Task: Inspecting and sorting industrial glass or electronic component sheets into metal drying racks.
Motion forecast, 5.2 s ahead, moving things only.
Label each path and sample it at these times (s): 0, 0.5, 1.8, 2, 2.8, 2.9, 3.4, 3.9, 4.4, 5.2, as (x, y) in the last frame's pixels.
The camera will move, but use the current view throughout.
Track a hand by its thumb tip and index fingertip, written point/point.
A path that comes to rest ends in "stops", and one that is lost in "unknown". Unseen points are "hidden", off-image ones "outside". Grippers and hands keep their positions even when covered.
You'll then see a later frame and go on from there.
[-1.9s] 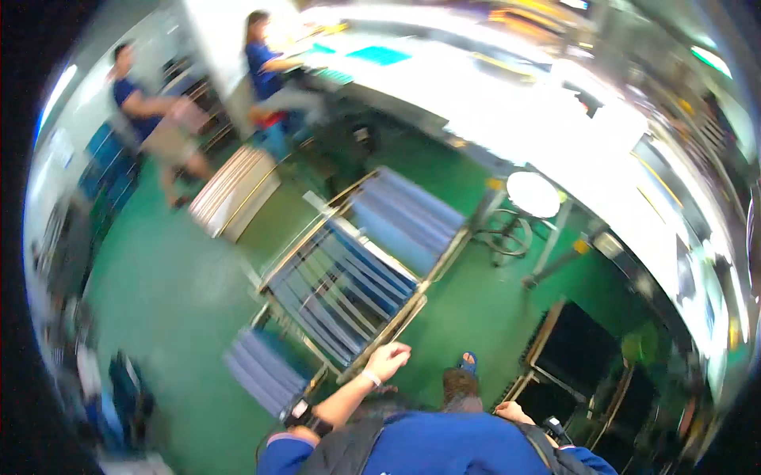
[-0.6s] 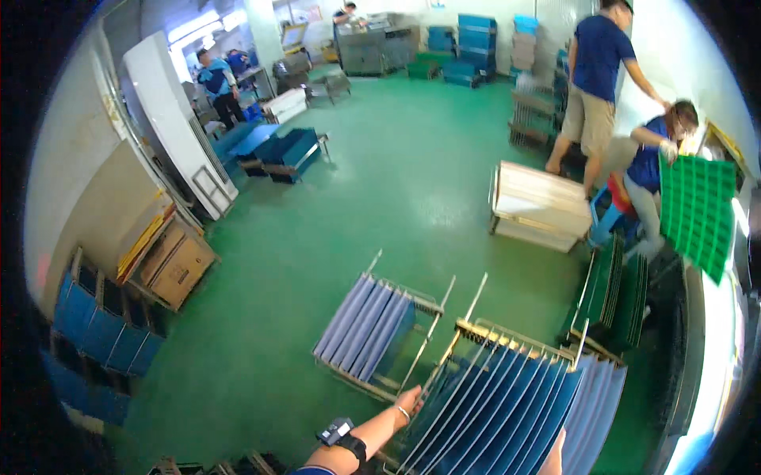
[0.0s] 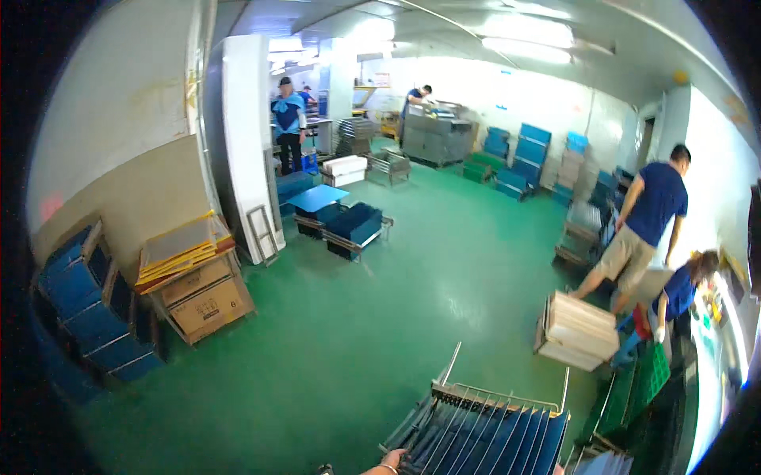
metal rack full of blue sheets: (487, 437) (344, 322) (437, 187) (442, 180) (417, 159) (408, 162) (392, 154) (380, 163) (382, 180) (363, 170)
left hand: (402, 445)/(407, 452) (277, 319)/(280, 326) (405, 196)/(405, 197) (411, 188)/(410, 190) (393, 171)/(393, 172) (384, 177)/(385, 178) (376, 157)/(378, 159) (368, 167)/(368, 171) (364, 180)/(365, 184) (396, 181)/(397, 183)
right hand: (545, 449)/(533, 448) (427, 339)/(414, 339) (468, 199)/(463, 199) (469, 187)/(464, 187) (437, 156)/(434, 158) (426, 157)/(424, 158) (409, 155)/(406, 157) (397, 162)/(394, 164) (398, 178)/(394, 180) (397, 191)/(396, 194)

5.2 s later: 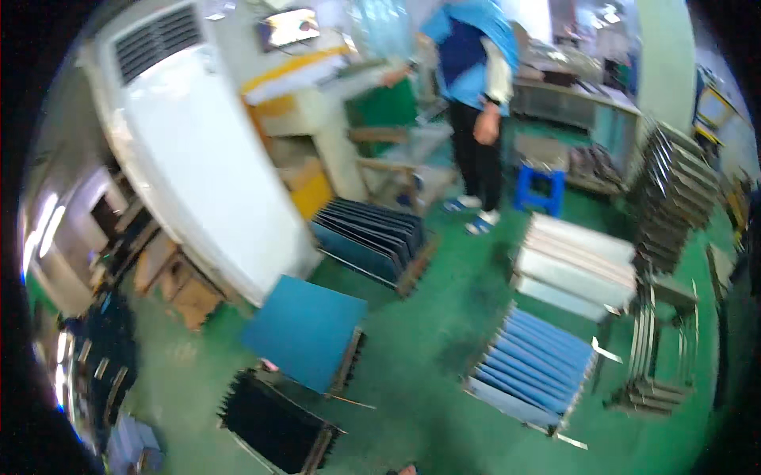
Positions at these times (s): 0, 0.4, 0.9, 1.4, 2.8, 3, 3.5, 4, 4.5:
metal rack partly filled with blue sheets: hidden (141, 451) (141, 451) (141, 451) (141, 451) (141, 451) (141, 451) (138, 447) (116, 428)
right hand: outside (511, 426)/(507, 425) outside outside (143, 371)/(145, 371) (121, 381)/(122, 381) (121, 415)/(125, 415) (132, 428)/(137, 430) (115, 409)/(116, 410)

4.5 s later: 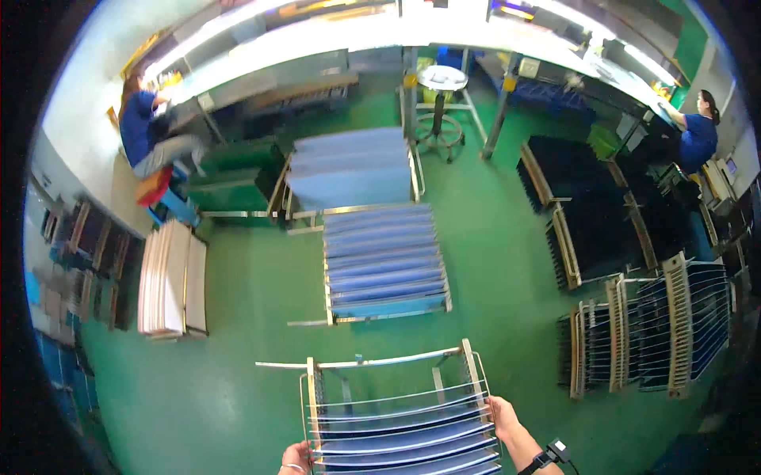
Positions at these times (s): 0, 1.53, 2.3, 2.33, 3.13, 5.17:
metal rack partly filled with blue sheets: (398, 425) (372, 244) (376, 238) (381, 233) (339, 209) (339, 209)
left hand: (306, 442)/(313, 441) (280, 336)/(282, 338) (438, 301)/(437, 302) (439, 294)/(437, 296) (475, 158)/(469, 164) (498, 38)/(493, 33)
right hand: (492, 397)/(487, 402) (454, 222)/(453, 230) (452, 220)/(456, 232) (451, 221)/(455, 233) (488, 90)/(484, 91) (519, 156)/(521, 161)

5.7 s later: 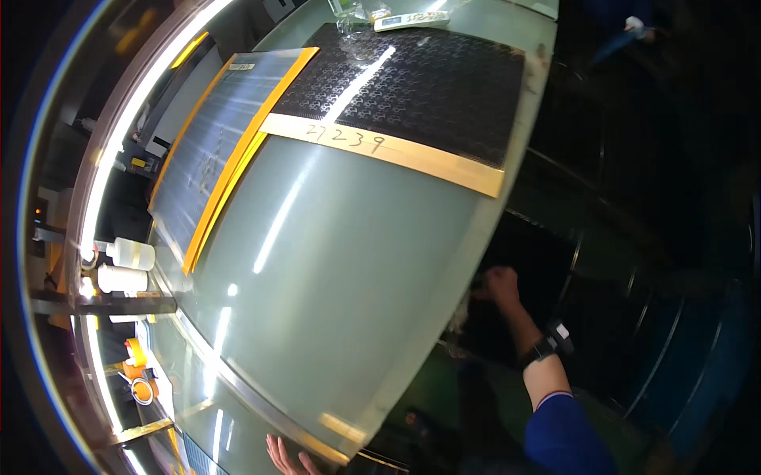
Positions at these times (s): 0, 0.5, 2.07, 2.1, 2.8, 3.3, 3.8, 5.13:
plain blue sheet: hidden hidden (639, 399) (648, 409) (270, 413) (262, 436) (274, 440) (259, 442)
left hand: (302, 455)/(279, 441) (299, 455)/(273, 441) (311, 446)/(294, 437) (312, 454)/(295, 446) outside outside outside outside
right hand: (486, 273)/(482, 280) (456, 337)/(454, 338) (682, 388)/(675, 370) (690, 401)/(684, 379) (312, 429)/(313, 424) (307, 455)/(311, 452) (320, 459)/(321, 460) outside

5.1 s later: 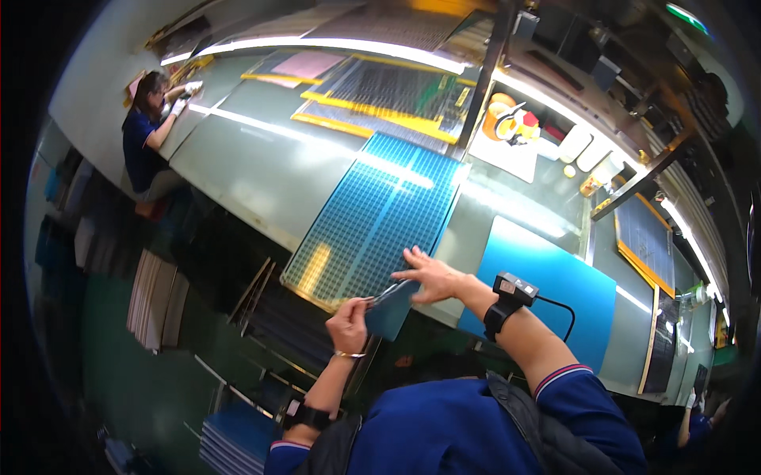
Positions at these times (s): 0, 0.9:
transparent film with black grid pattern: (375, 220) (413, 217)
left hand: (364, 305)/(367, 302) (395, 272)/(383, 259)
right hand: (414, 297)/(395, 276) (447, 310)/(427, 287)

